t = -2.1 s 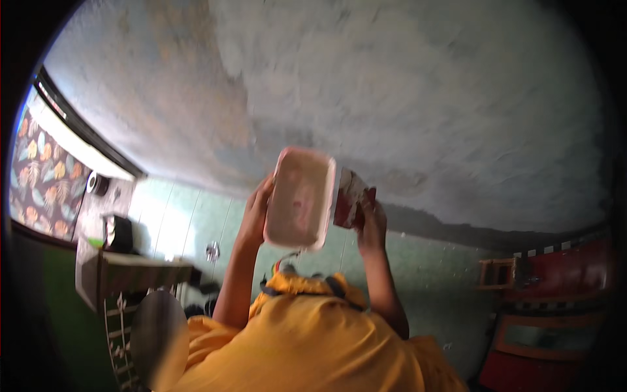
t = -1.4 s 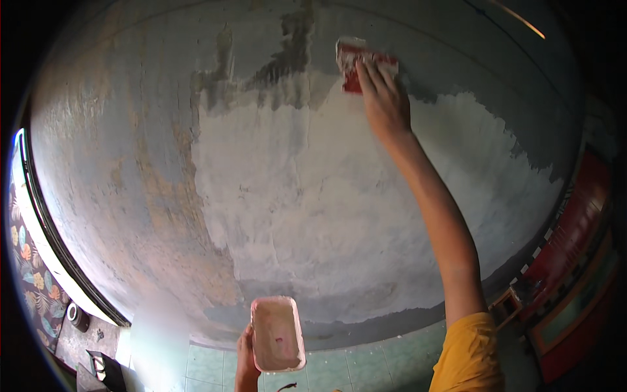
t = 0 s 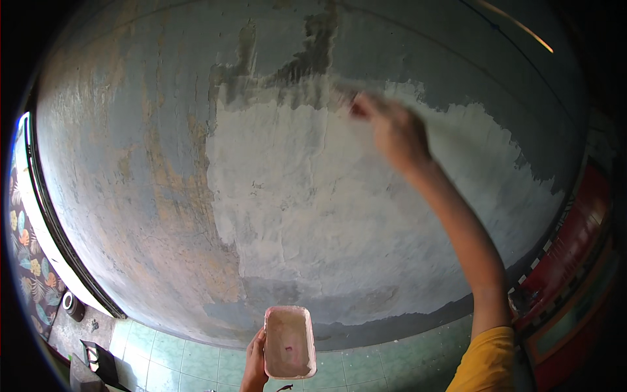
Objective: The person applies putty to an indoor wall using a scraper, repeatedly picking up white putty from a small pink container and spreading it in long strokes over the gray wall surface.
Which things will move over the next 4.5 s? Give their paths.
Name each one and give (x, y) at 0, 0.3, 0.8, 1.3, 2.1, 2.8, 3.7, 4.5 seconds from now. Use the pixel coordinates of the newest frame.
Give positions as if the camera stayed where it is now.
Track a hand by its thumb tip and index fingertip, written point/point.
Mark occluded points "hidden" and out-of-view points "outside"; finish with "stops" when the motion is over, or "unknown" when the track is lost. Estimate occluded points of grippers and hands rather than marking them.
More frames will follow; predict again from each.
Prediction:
pink plastic putty container: (289, 342) (294, 342) (300, 342) (310, 341) (326, 357) (307, 346) (315, 346) (310, 351)
red putty scraper: (357, 102) (401, 91) (416, 73) (409, 57) (373, 141) (418, 78) (390, 127) (430, 63)
left hand: (257, 331)/(273, 327) (264, 331)/(280, 327) (271, 332)/(287, 326) (281, 335)/(296, 329) (298, 352)/(310, 345) (279, 337)/(292, 331) (288, 337)/(301, 331) (279, 343)/(291, 339)
right hand: (373, 109)/(358, 95) (413, 103)/(402, 85) (422, 94)/(414, 73) (422, 72)/(413, 55) (384, 133)/(370, 123) (432, 90)/(421, 76) (413, 117)/(399, 104) (442, 77)/(430, 63)

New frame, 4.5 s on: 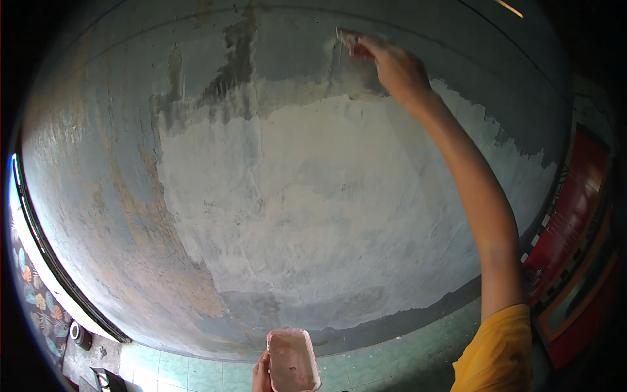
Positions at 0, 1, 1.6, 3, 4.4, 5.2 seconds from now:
pink plastic putty container: (293, 362) (302, 362) (327, 360) (322, 340) (336, 353) (348, 355)
red putty scraper: (359, 45) (385, 47) (382, 87) (362, 280) (387, 313) (390, 318)
left hand: (260, 356)/(273, 352) (271, 353)/(285, 347) (298, 357)/(308, 349) (292, 339)/(298, 326) (314, 343)/(304, 329) (313, 353)/(316, 343)
right hand: (375, 57)/(358, 45) (403, 62)/(390, 50) (397, 97)/(384, 85) (371, 270)/(363, 266) (396, 308)/(396, 301) (367, 343)/(362, 329)

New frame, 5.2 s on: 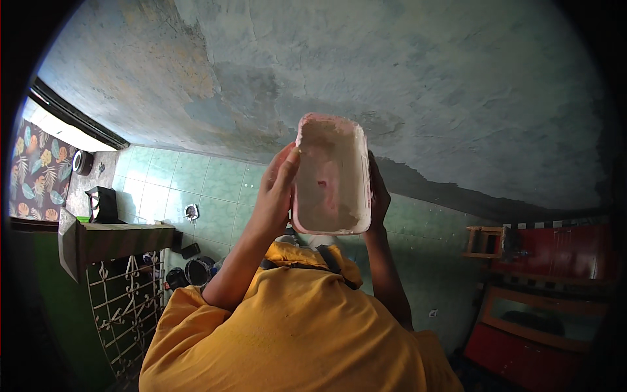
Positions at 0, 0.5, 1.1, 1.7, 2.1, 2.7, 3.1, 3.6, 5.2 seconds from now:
pink plastic putty container: (332, 174) (317, 172) (302, 180) (295, 190) (288, 178) (345, 184) (336, 177) (333, 177) hidden
red putty scraper: (406, 158) (406, 164) (350, 199) (315, 228) (325, 212) hidden hidden hidden hidden
left hand: (289, 150)/(302, 142) (309, 142)/(301, 115) (329, 152)/(320, 136) (315, 160)/(310, 162) (294, 144)/(297, 147) (324, 157)/(336, 155) (315, 154)/(324, 151) (311, 150)/(323, 149) unknown
right hand: (362, 175)/(365, 156) (416, 150)/(427, 139) (354, 185)/(357, 170) (313, 209)/(309, 196) (333, 196)/(326, 187) unknown

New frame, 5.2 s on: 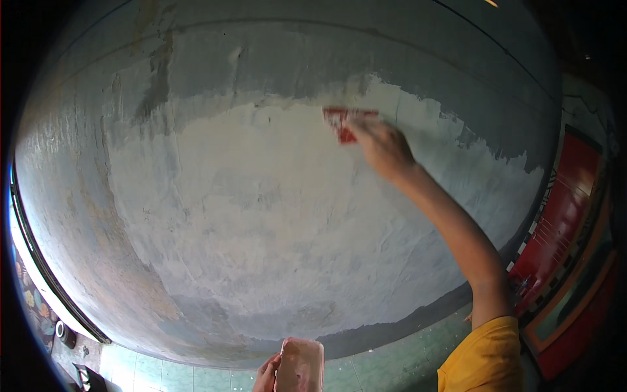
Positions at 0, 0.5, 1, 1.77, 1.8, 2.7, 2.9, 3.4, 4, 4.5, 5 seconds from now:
pink plastic putty container: hidden hidden (328, 366) (350, 366) (352, 365) (333, 364) (335, 362) (342, 357) (339, 364) (337, 368) (333, 372)
red putty scraper: (347, 123) (367, 122) (373, 131) (391, 43) (390, 47) (414, 66) (407, 117) (407, 113) (387, 130) (384, 132) (343, 157)
right hand: (362, 128)/(346, 119) (380, 128)/(365, 118) (383, 140)/(372, 129) (404, 65)/(391, 54) (403, 60)/(390, 49) (427, 86)/(417, 74) (417, 126)/(405, 112) (419, 116)/(405, 107) (403, 134)/(385, 122) (402, 135)/(387, 124) (359, 153)/(341, 147)

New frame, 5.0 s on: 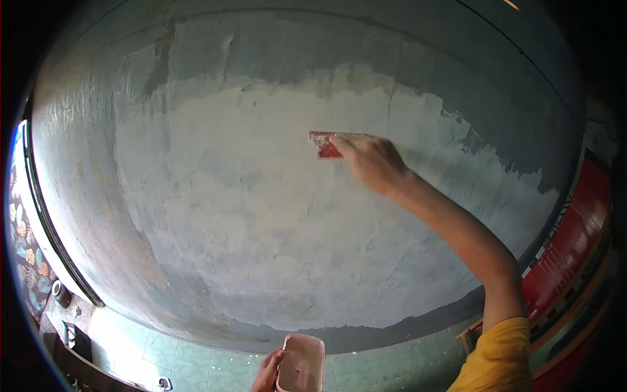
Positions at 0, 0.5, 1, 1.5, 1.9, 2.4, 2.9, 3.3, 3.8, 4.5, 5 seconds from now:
pink plastic putty container: (301, 365) (291, 361) (292, 362) (298, 363) (302, 365) (333, 349) (380, 331) (392, 341) (387, 344) (369, 342) (364, 334)
red putty scraper: (330, 144) (308, 143) (307, 115) (299, 83) (309, 150) (403, 175) (419, 307) (441, 311) (412, 337) (396, 334) (397, 320)
left hand: (278, 353)/(286, 349) (265, 352)/(274, 347) (266, 353)/(274, 347) (273, 353)/(283, 348) (274, 354)/(284, 350) (312, 338)/(318, 334) (360, 326)/(352, 315) (379, 345)/(356, 332) (376, 358)/(362, 343) (359, 349)/(337, 336) (340, 335)/(333, 321)
right hand: (347, 141)/(329, 134) (324, 139)/(314, 126) (326, 114)/(308, 104) (314, 87)/(310, 83) (327, 143)/(315, 132) (418, 181)/(407, 168) (428, 302)/(423, 298) (446, 314)/(447, 307) (411, 345)/(412, 337) (401, 333)/(400, 328) (404, 317)/(399, 311)

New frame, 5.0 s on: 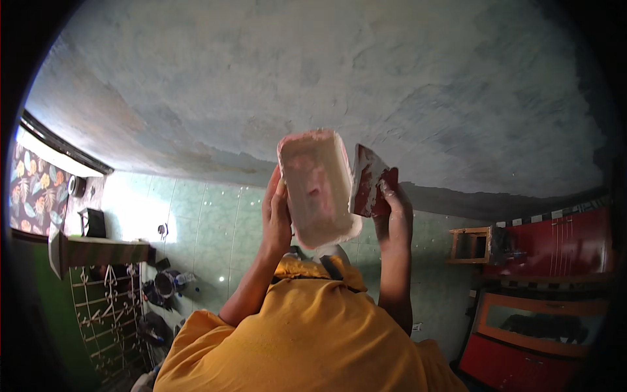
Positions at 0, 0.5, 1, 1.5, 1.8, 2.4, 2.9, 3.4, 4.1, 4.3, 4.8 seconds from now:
pink plastic putty container: (318, 188) (318, 185) (320, 178) (316, 180) (311, 181) (321, 164) (318, 184) (320, 188) (298, 181) (297, 180) (292, 206)
red putty scraper: (373, 182) (495, 74) hidden hidden hidden (415, 100) (408, 160) (397, 163) (380, 166) (360, 187) (313, 238)
left hand: (280, 181)/(284, 159) (277, 176)/(298, 161) (282, 165)/(300, 157) (276, 167)/(296, 158) (275, 171)/(292, 160) (283, 149)/(293, 135) (281, 168)/(290, 152) (276, 169)/(292, 158) (299, 151)/(288, 129) (306, 150)/(300, 133) (303, 180)/(300, 182)
right hand: (384, 182)/(380, 171) (507, 86)/(503, 77) unknown

